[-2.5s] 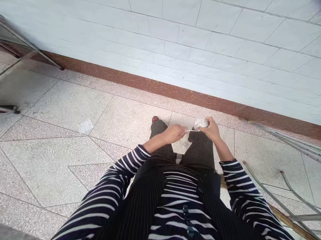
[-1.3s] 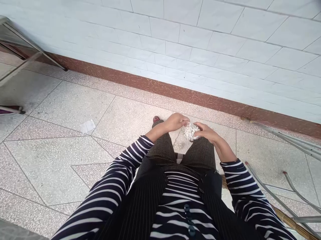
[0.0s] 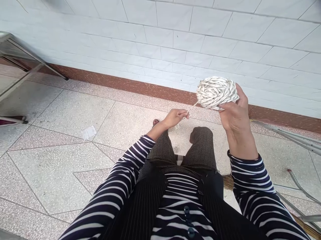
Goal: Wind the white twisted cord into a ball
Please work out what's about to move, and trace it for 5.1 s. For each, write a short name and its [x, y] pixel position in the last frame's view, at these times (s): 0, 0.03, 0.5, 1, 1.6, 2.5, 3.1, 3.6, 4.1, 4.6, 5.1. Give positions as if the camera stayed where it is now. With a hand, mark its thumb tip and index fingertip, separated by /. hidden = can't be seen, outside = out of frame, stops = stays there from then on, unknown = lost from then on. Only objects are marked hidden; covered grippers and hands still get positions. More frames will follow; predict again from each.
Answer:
ball of white twisted cord: [217, 93] [219, 91] [215, 92] [210, 99] [194, 140] [222, 123] [221, 120] [215, 113] [253, 98] [231, 103] [211, 107]
left hand: [188, 113]/[189, 119] [189, 113]/[189, 119] [190, 119]/[190, 126] [189, 126]/[188, 132] [186, 127]/[186, 130] [185, 132]/[186, 130] [189, 131]/[192, 123] [200, 138]/[200, 138] [182, 133]/[180, 138] [185, 129]/[185, 129] [197, 121]/[197, 125]
right hand: [218, 99]/[222, 85] [219, 98]/[224, 83] [209, 102]/[222, 86] [204, 108]/[215, 92] [199, 143]/[193, 132] [229, 126]/[229, 116] [227, 124]/[226, 110] [221, 118]/[223, 106] [265, 104]/[266, 91] [239, 107]/[241, 90] [215, 110]/[217, 100]

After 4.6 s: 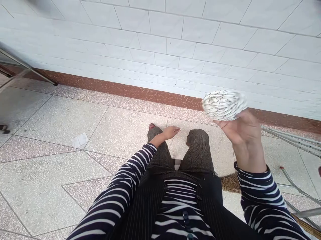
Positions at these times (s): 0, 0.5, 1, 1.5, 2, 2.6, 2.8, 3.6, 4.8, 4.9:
ball of white twisted cord: [224, 105] [206, 110] [211, 110] [203, 109] [229, 100] [212, 100] [204, 102] [189, 136] [239, 99] [257, 96]
left hand: [181, 132]/[181, 132] [193, 124]/[194, 128] [177, 132]/[178, 135] [197, 124]/[197, 128] [179, 139]/[176, 144] [186, 132]/[187, 125] [193, 126]/[194, 127] [186, 127]/[185, 129] [178, 128]/[179, 131] [176, 127]/[177, 129]
right hand: [232, 109]/[233, 93] [210, 112]/[211, 103] [217, 114]/[216, 101] [208, 113]/[210, 104] [234, 104]/[235, 97] [220, 105]/[220, 91] [209, 109]/[212, 97] [193, 139]/[188, 130] [245, 103]/[242, 94] [261, 101]/[258, 92]

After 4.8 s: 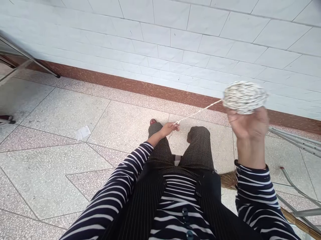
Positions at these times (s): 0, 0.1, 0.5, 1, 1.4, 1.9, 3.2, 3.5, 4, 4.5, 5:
ball of white twisted cord: [245, 97] [264, 94] [236, 92] [229, 96] [290, 77] outside [221, 104] [214, 106] [216, 105] [210, 106] [188, 137]
left hand: [179, 124]/[179, 127] [177, 123]/[178, 126] [190, 127]/[192, 121] [195, 123]/[194, 126] [183, 132]/[183, 135] [207, 102]/[211, 106] [182, 126]/[180, 130] [187, 123]/[189, 117] [187, 128]/[187, 132] [180, 138]/[177, 143] [183, 123]/[179, 128]
right hand: [252, 102]/[249, 92] [269, 100]/[267, 89] [246, 97]/[245, 89] [239, 99]/[239, 93] [303, 85]/[302, 75] unknown

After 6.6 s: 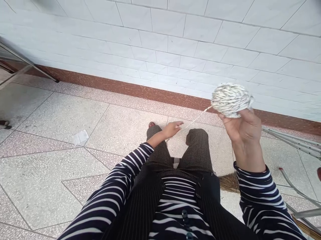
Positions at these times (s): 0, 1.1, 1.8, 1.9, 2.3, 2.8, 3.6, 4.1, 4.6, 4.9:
ball of white twisted cord: [232, 100] [227, 98] [198, 125] [190, 135] [194, 131] [217, 119] [266, 113] [269, 103] [273, 90] [276, 81]
left hand: [182, 127]/[184, 125] [186, 128]/[189, 130] [182, 132]/[180, 141] [180, 125]/[179, 133] [186, 132]/[184, 135] [180, 139]/[180, 138] [167, 123]/[168, 127] [160, 119]/[160, 121] [179, 128]/[181, 123] [193, 135]/[194, 130]
right hand: [232, 108]/[238, 94] [225, 104]/[235, 92] [195, 130]/[197, 119] [191, 138]/[189, 128] [198, 136]/[194, 120] [224, 125]/[218, 106] [270, 122]/[279, 112] unknown

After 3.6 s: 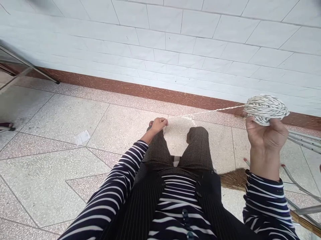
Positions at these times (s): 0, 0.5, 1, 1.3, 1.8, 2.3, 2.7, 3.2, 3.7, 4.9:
ball of white twisted cord: [266, 109] [269, 99] [273, 85] [276, 76] [303, 66] [260, 89] [212, 101] [220, 109] [211, 120] [207, 120]
left hand: [166, 122]/[167, 126] [160, 118]/[159, 120] [178, 127]/[180, 121] [192, 133]/[194, 128] [189, 135]/[189, 143] [176, 128]/[176, 130] [201, 111]/[202, 108] [185, 121]/[185, 129] [191, 121]/[194, 114] [184, 128]/[187, 131]

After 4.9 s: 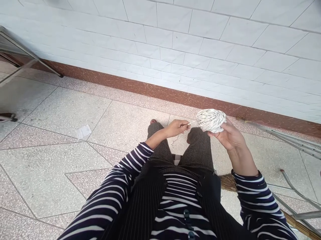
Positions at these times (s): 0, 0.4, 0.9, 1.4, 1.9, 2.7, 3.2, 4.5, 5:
ball of white twisted cord: [211, 120] [205, 113] [217, 100] [209, 106] [190, 135] [197, 134] [214, 126] [315, 114] [314, 109]
left hand: [187, 127]/[190, 131] [189, 123]/[190, 127] [191, 127]/[189, 132] [190, 133]/[186, 140] [186, 127]/[185, 133] [186, 129]/[186, 132] [180, 138]/[180, 137] [194, 60]/[203, 62] [175, 114]/[175, 115]
right hand: [217, 123]/[214, 113] [209, 117]/[211, 104] [221, 102]/[223, 93] [205, 114]/[210, 101] [190, 140]/[187, 128] [201, 136]/[196, 125] [223, 126]/[213, 117] outside outside

